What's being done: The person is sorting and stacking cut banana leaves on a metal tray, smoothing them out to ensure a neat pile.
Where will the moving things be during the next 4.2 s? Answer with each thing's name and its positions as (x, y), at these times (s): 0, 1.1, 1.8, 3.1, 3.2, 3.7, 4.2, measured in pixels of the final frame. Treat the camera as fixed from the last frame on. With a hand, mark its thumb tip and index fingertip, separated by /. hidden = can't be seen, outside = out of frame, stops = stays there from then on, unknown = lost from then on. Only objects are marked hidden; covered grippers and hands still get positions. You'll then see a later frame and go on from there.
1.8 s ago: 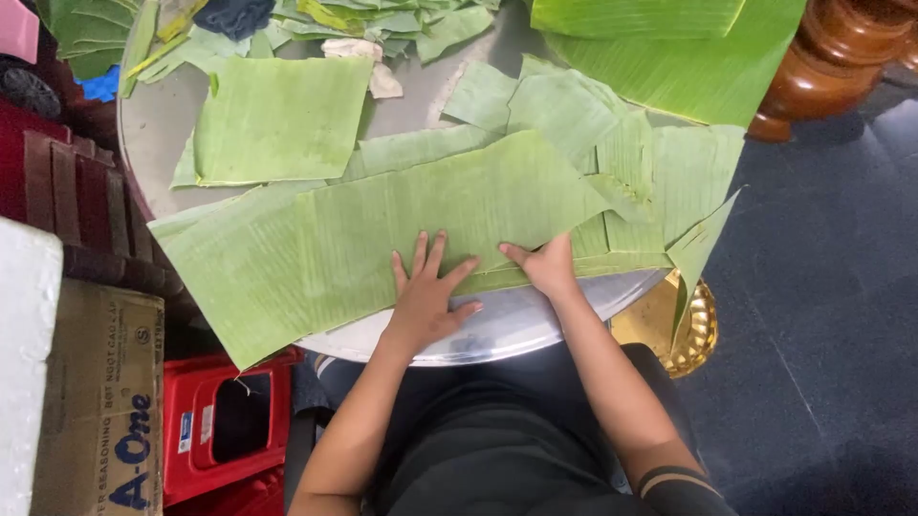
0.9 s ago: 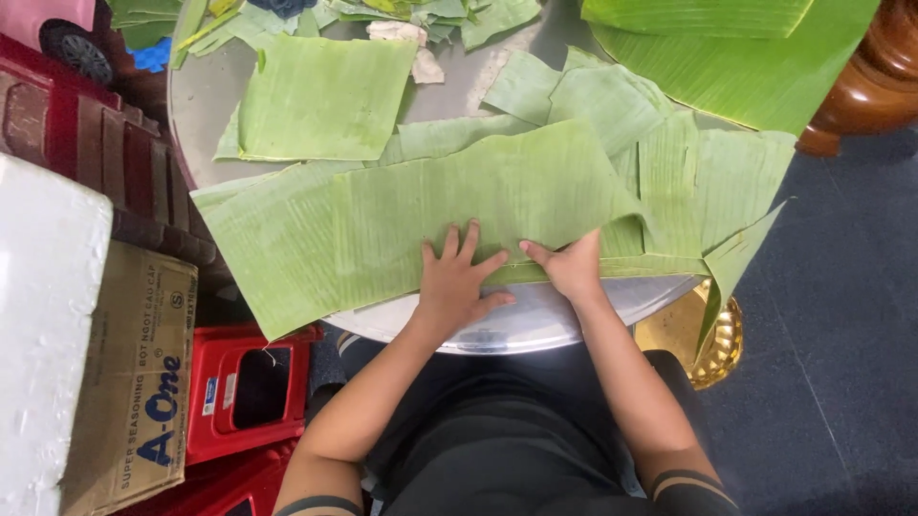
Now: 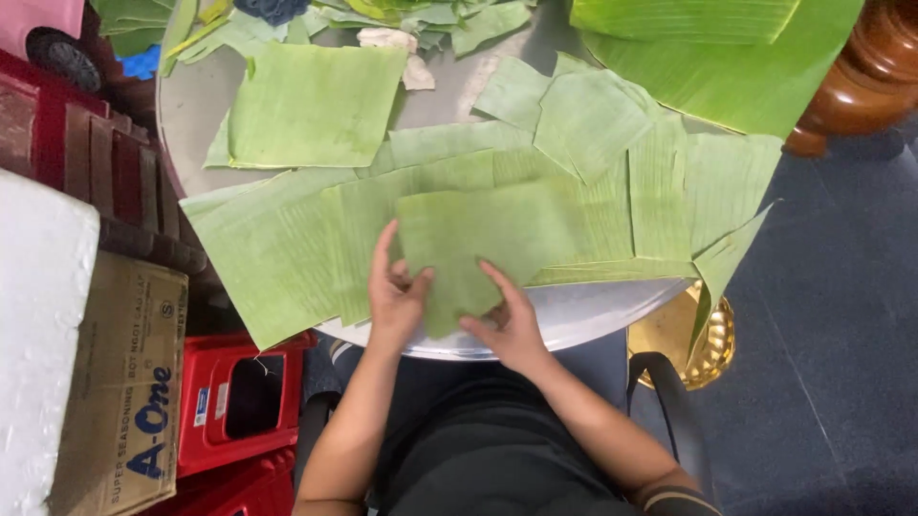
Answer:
small torn banana leaf piece: (480, 244) (468, 244) (418, 242) (419, 226) (419, 226) (419, 226) (444, 218)
small square banana leaf piece: hidden hidden (578, 254) (447, 291) (435, 287) (437, 292) (440, 282)
left hand: (425, 276)/(388, 229) (461, 321)/(463, 297) (456, 324)/(459, 298) (398, 306)/(391, 268) (392, 302)/(385, 263) (396, 292)/(360, 258) (392, 270)/(387, 239)
right hand: (460, 324)/(485, 260) (472, 309)/(461, 285) (567, 338)/(555, 300) (557, 277)/(559, 240) (623, 264)/(629, 234) (724, 438)/(723, 447) (790, 327)/(796, 321)

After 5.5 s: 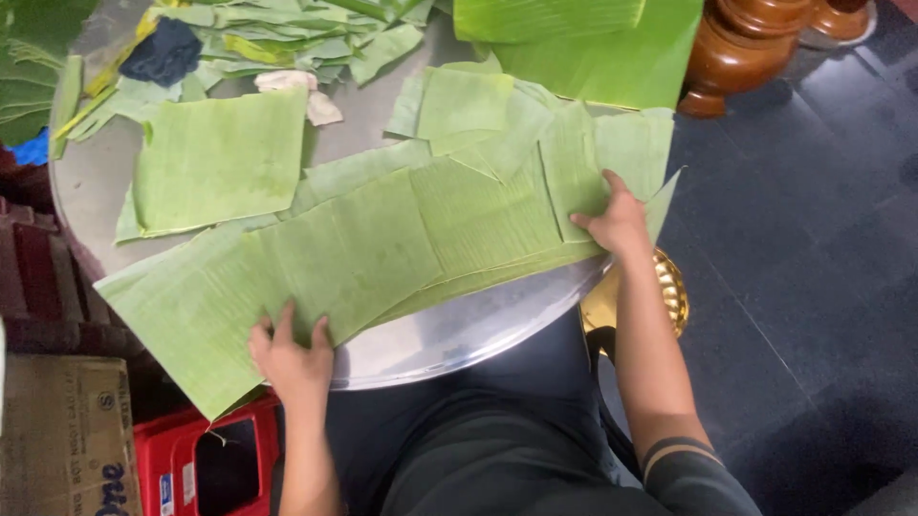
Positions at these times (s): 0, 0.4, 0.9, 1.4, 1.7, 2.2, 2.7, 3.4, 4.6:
narrow rectangular banana leaf piece: (572, 175) (584, 172) (632, 150) (632, 150) (632, 150) hidden hidden hidden hidden
leaf rib strip with pointed flap: (663, 208) (663, 208) (668, 220) (707, 289) (710, 317) (642, 374) (656, 359) (673, 342) (762, 411)
long pale banana leaf sheet: (229, 308) (229, 308) (229, 308) (229, 308) (229, 308) (229, 308) (229, 308) (263, 302) (265, 299)
left hand: (322, 321)/(290, 305) (323, 323)/(288, 298) (528, 266)/(542, 234) (552, 234)/(571, 216) (550, 234)/(570, 214) (562, 244)/(581, 217) (517, 292)/(522, 243) (477, 279)/(501, 257) (470, 342)/(464, 312)
right hand: (573, 220)/(606, 173) (587, 218)/(613, 170) (595, 245)/(596, 213) (625, 259)/(630, 263) (634, 272)/(639, 277) (631, 410)/(641, 422) unknown

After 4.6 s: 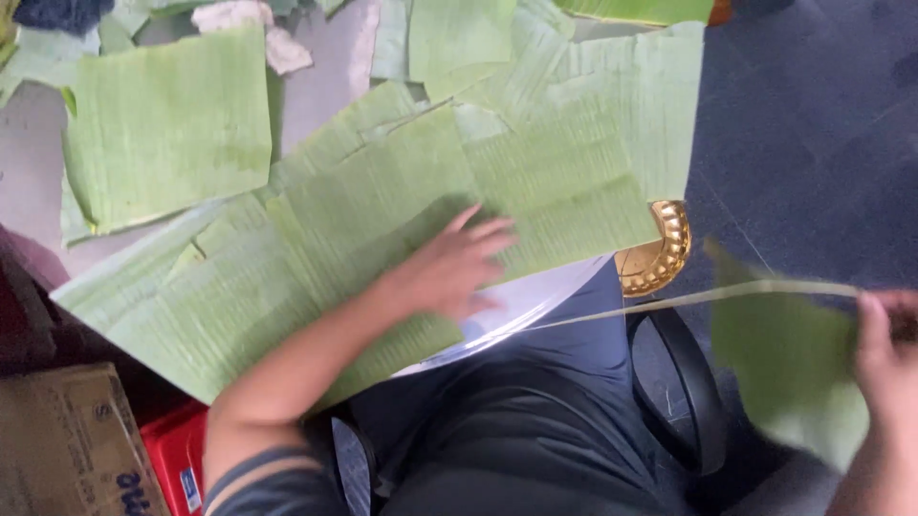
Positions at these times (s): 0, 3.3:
wide pale banana leaf piece: (380, 208) (351, 101)
left hand: (506, 325)/(492, 287) (382, 212)/(390, 193)

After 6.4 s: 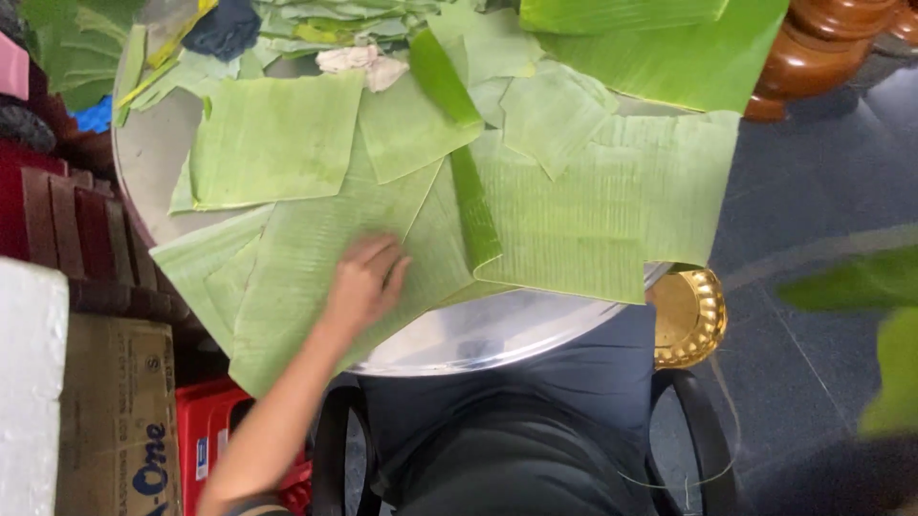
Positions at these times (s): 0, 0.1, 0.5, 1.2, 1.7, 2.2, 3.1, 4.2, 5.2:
narrow rectangular banana leaf piece: hidden hidden hidden (471, 308) (472, 316) (306, 344) (487, 51) (298, 31) (298, 31)
glossy square banana leaf piece: hidden hidden (555, 196) (550, 201) (612, 236) (582, 171) (590, 209) (509, 249) (370, 266)
long pale banana leaf sheet: (323, 258) (366, 277) stops
thin leaf fiber strand: hidden hidden hidden hidden hidden hidden hidden (500, 399) (477, 336)
left hand: (413, 262)/(407, 248) (462, 286)/(450, 236) (475, 277)/(485, 244) (519, 318)/(536, 291) (517, 314)/(513, 302) (289, 315)/(284, 271) (452, 31)/outside (403, 269)/(389, 223) (487, 212)/(471, 191)

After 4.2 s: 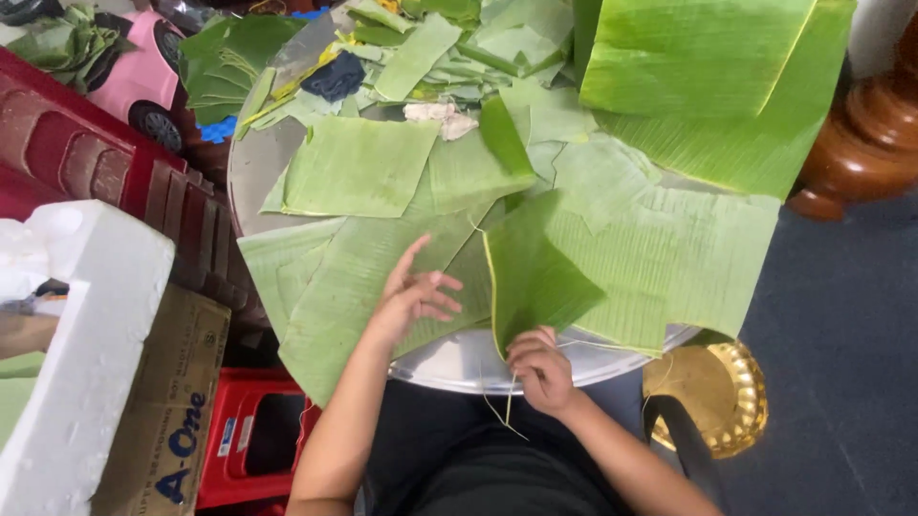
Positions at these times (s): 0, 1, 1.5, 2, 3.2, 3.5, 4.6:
glossy square banana leaf piece: (534, 275) (410, 272) (406, 280) (402, 282) (416, 293) (418, 288) (337, 110)
thin leaf fiber strand: (505, 409) (493, 351) (497, 399) (503, 409) (503, 409) (658, 462) hidden
left hand: (438, 275)/(432, 237) (519, 239)/(508, 223) (504, 270)/(505, 242) (498, 274)/(511, 251) (488, 324)/(501, 295) (494, 331)/(495, 290) (292, 162)/(308, 139)
right hand: (513, 367)/(511, 369) (474, 341)/(473, 345) (508, 358)/(511, 359) (524, 254)/(525, 255) (608, 396)/(608, 405) (833, 512)/(835, 510) outside

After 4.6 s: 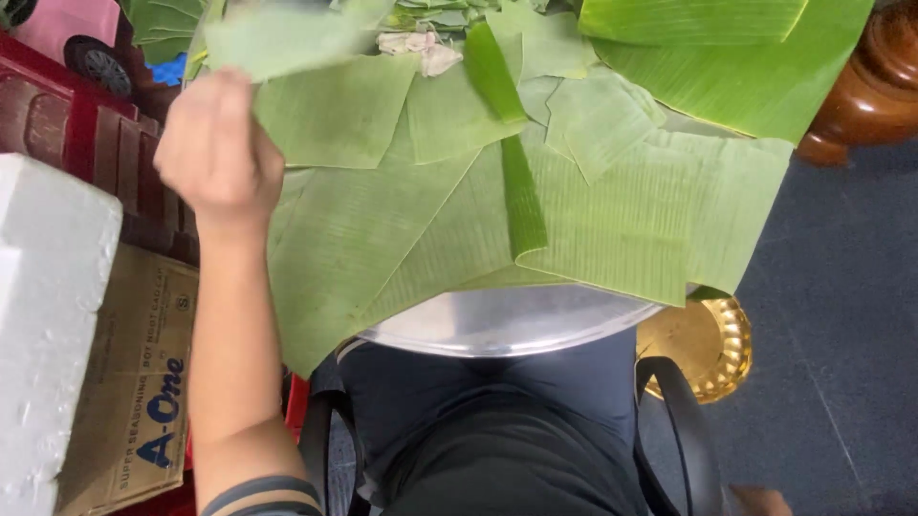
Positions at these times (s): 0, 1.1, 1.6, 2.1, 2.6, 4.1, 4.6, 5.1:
wide pale banana leaf piece: (463, 103) outside (280, 128) stops
glossy square banana leaf piece: (294, 36) (382, 105) stops
long pale banana leaf sheet: (351, 236) (376, 214) (366, 224) (411, 207) (422, 224) (371, 231) stops
pale square banana leaf piece: hidden hidden hidden hidden hidden (568, 190) outside (314, 116)
left hand: (238, 101)/(255, 71) (416, 241)/(417, 218) (392, 256)/(403, 233) (366, 277)/(385, 266) (444, 292)/(456, 270) (513, 335)/(506, 282) (486, 289)/(477, 276) (465, 276)/(466, 273)
right hand: (737, 490)/(743, 493) outside (384, 65)/(433, 16) (591, 165)/(592, 162) (604, 231)/(605, 224) (683, 217)/(677, 234) outside (479, 221)/(506, 207)

